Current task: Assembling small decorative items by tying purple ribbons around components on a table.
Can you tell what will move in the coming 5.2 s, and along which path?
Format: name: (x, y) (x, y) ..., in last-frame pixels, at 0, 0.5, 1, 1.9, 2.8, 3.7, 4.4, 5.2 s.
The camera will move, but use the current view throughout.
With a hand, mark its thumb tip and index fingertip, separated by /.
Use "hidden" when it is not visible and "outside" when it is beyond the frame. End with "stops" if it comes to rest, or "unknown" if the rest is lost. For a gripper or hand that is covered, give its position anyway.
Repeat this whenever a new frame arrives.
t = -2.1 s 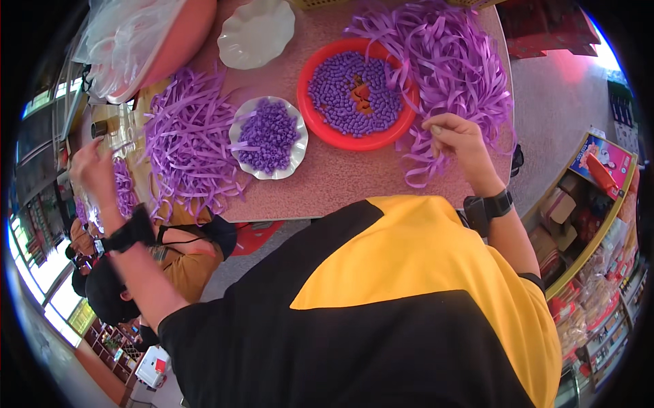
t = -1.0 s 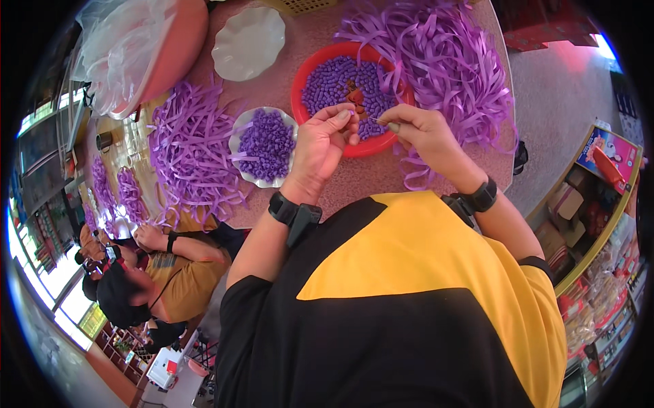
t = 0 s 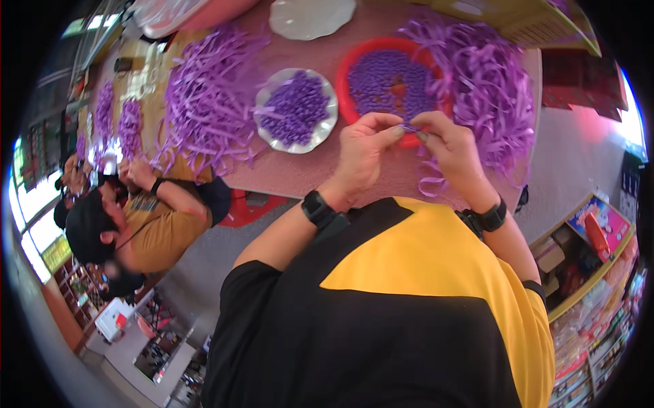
thin metal needle: (408, 126) (391, 128) (378, 129) (387, 129) (395, 139) (379, 138) hidden hidden
purple oblong bead: (408, 129) (391, 129) (376, 129) hidden hidden hidden hidden hidden
small purple bead: hidden hidden hidden hidden hidden (367, 136) (428, 137) hidden
left hand: (394, 127)/(394, 118) (377, 128)/(381, 121) (367, 131)/(366, 122) (330, 145)/(328, 141) (302, 130)/(294, 126) (364, 139)/(361, 128) (426, 141)/(422, 131) (453, 143)/(455, 142)
right hand: (423, 135)/(415, 125) (405, 135)/(396, 124) (392, 135)/(383, 126) (397, 133)/(391, 128) (406, 143)/(402, 138) (402, 146)/(390, 134) (438, 139)/(431, 123) (471, 122)/(461, 116)

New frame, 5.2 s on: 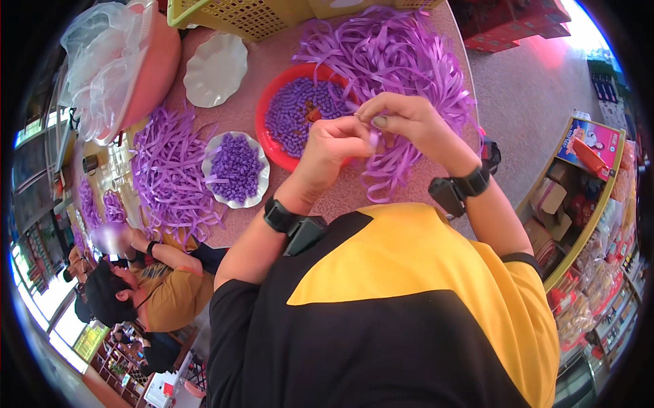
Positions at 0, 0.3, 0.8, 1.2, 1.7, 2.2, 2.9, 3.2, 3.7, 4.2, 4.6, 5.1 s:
thin metal needle: hidden hidden (384, 179) (373, 168) (352, 148) (344, 150) (344, 154) (350, 157) hidden hidden hidden hidden
purple satin ribbon: (373, 136) (342, 145) (322, 165) (309, 180) (341, 164) (344, 165) (345, 164) (347, 165) (350, 164) (352, 168) (376, 171) (388, 183)
left hand: (368, 152)/(370, 150) (333, 154)/(342, 152) (291, 168)/(297, 155) (285, 158)/(294, 143) (322, 151)/(328, 149) (328, 156)/(331, 152) (329, 159)/(335, 156) (338, 162)/(339, 162) (343, 167)/(342, 168) (344, 174)/(347, 172) (384, 190)/(379, 159) (382, 188)/(380, 180)
right hand: (380, 122)/(368, 120) (401, 104)/(388, 100) (398, 181)/(392, 180) (404, 194)/(400, 191) (372, 150)/(359, 145) (364, 147)/(351, 143) (372, 148)/(354, 144) (377, 151)/(362, 148) (383, 150)/(376, 146) (396, 162)/(382, 158) (404, 168)/(387, 164) (404, 178)/(392, 173)

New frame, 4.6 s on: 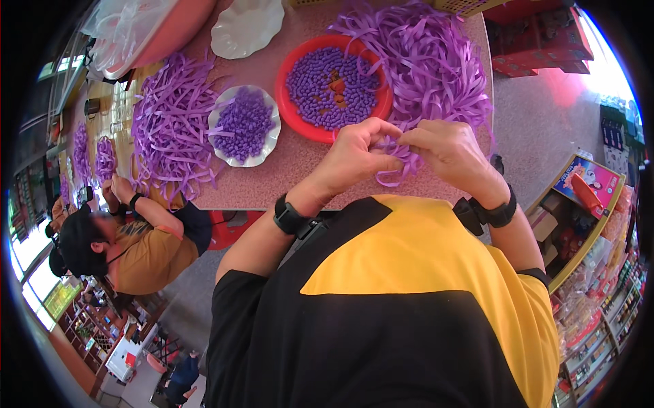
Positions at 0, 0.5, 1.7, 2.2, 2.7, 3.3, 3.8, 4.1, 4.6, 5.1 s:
thin metal needle: hidden hidden hidden (360, 150) (363, 153) (366, 157) (377, 165) (429, 168) hidden hidden
purple satin ribbon: (395, 146) (406, 159) (371, 159) (358, 160) (363, 147) (366, 145) (372, 146) (365, 144) (347, 126) (86, 134)
left hand: (401, 166)/(400, 136) (400, 162)/(399, 155) (338, 157)/(334, 150) (331, 158)/(337, 148) (348, 157)/(344, 140) (356, 160)/(356, 147) (360, 165)/(362, 154) (326, 141)/(323, 131) (314, 136)/(313, 129) unknown
right hand: (424, 148)/(409, 140) (422, 158)/(413, 149) (447, 165)/(444, 163) (389, 157)/(385, 150) (400, 155)/(392, 148) (384, 167)/(382, 168) (396, 176)/(398, 180) (447, 175)/(446, 182) (478, 136)/(474, 136) (418, 114)/(410, 114)

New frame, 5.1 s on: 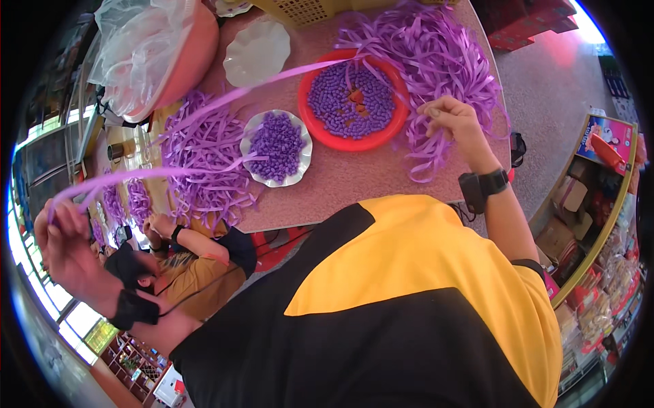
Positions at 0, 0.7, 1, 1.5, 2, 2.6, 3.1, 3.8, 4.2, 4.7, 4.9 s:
thin metal needle: hidden hidden hidden hidden hidden hidden hidden (376, 114) (374, 115) (366, 127) (365, 134)
purple satin ribbon: (128, 175) (177, 148) hidden hidden hidden hidden hidden hidden hidden hidden hidden
purple oblong bead: hidden hidden hidden hidden hidden hidden hidden hidden (366, 111) (365, 129) hidden
left hand: (52, 244)/(58, 233) (66, 167)/(77, 160) (125, 162)/(128, 160) (301, 118)/(299, 113) (327, 117)/(327, 113) (324, 119)/(324, 116) (319, 120)/(320, 119) (344, 106)/(351, 100) (357, 113)/(360, 106) (354, 131)/(355, 124) (361, 147)/(361, 143)
right hand: (434, 111)/(427, 112) (425, 126)/(425, 133) (500, 98)/(498, 105) (520, 101)/(506, 103) (622, 126)/(602, 130) (635, 256)/(616, 252) (621, 230)/(600, 235) (386, 113)/(382, 111) (386, 115)/(381, 113) (376, 128)/(370, 127) (373, 130)/(362, 124)

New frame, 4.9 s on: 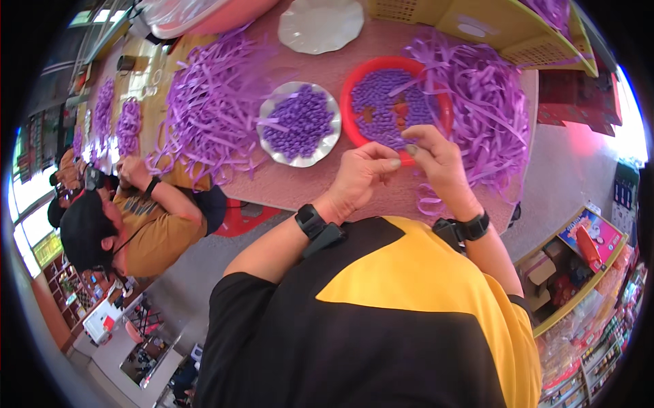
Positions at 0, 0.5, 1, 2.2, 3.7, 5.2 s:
thin metal needle: (403, 149) (407, 161) (393, 165) (388, 165) (400, 166) (463, 165)
small purple bead: hidden hidden (289, 160) (277, 185) (384, 163) hidden
left hand: (391, 159)/(392, 155) (298, 164)/(292, 158) (294, 164)/(288, 157) (277, 189)/(265, 178) (376, 153)/(383, 159) (385, 93)/(377, 91)
right hand: (411, 149)/(405, 139) (417, 165)/(414, 163) (406, 171)/(404, 166) (400, 170)/(398, 166) (416, 172)/(412, 163) (472, 177)/(467, 170)

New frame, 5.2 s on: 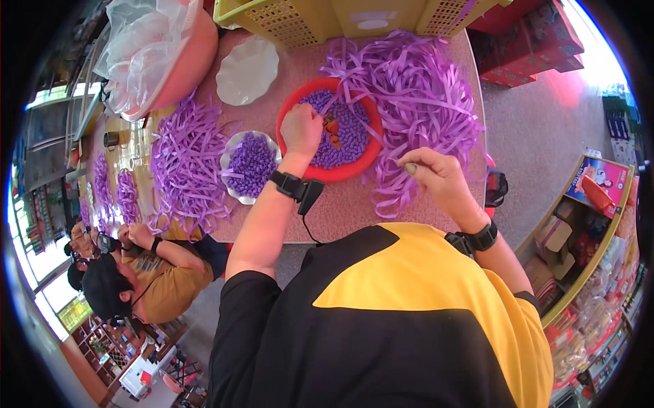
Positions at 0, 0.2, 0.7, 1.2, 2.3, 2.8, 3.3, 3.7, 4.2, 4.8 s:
thin metal needle: (395, 161) (402, 155) (409, 146) (409, 156) (392, 145) (391, 147) (389, 150) (391, 155) hidden hidden
purple satin ribbon: (328, 105) (347, 119) (371, 132) (375, 134) (377, 133) (379, 133) (376, 135) (376, 139) (374, 152) (367, 162)
left hand: (320, 117)/(312, 117) (336, 132)/(332, 135) (360, 152)/(361, 150) (364, 139)/(366, 136) (373, 149)/(377, 146) (376, 150)/(379, 150) (377, 153)/(378, 154) (379, 156)/(379, 159) (369, 170)/(368, 171) (371, 173)/(375, 175)
right hand: (409, 169)/(402, 164) (414, 163)/(406, 158) (421, 157)/(414, 152) (422, 166)/(415, 160) (412, 150)/(403, 140) (415, 150)/(405, 141) (414, 150)/(405, 144) (416, 158)/(407, 152) (412, 166)/(408, 162) (402, 177)/(399, 175)

